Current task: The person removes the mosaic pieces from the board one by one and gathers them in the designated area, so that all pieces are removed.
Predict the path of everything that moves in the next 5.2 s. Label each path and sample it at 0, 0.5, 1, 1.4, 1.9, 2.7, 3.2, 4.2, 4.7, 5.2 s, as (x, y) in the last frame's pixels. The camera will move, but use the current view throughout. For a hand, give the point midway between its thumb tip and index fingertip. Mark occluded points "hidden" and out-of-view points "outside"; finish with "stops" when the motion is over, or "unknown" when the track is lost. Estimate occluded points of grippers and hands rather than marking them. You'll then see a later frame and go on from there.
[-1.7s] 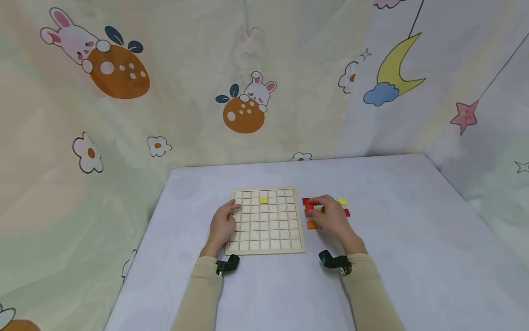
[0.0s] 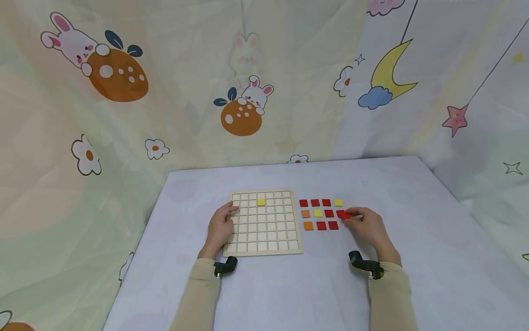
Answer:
right hand: (349, 217) (351, 222) (348, 226) (349, 226) (351, 218) (318, 212) (289, 216) (268, 206) (263, 204) (262, 204)

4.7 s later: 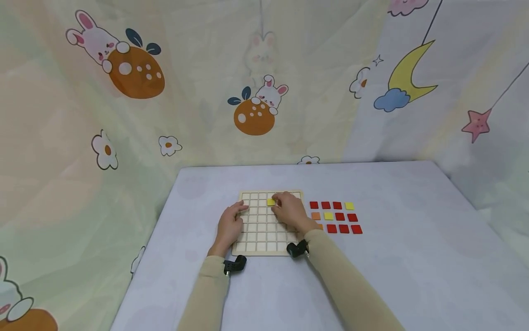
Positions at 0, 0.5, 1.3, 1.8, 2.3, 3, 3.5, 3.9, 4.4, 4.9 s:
yellow square mosaic tile: (271, 202) (271, 202) (271, 202) (271, 202) (276, 204) (297, 217) (306, 228) (315, 230) (320, 239) (320, 241)
right hand: (274, 204) (273, 204) (272, 203) (272, 203) (276, 205) (298, 218) (307, 229) (316, 233) (321, 244) (321, 245)

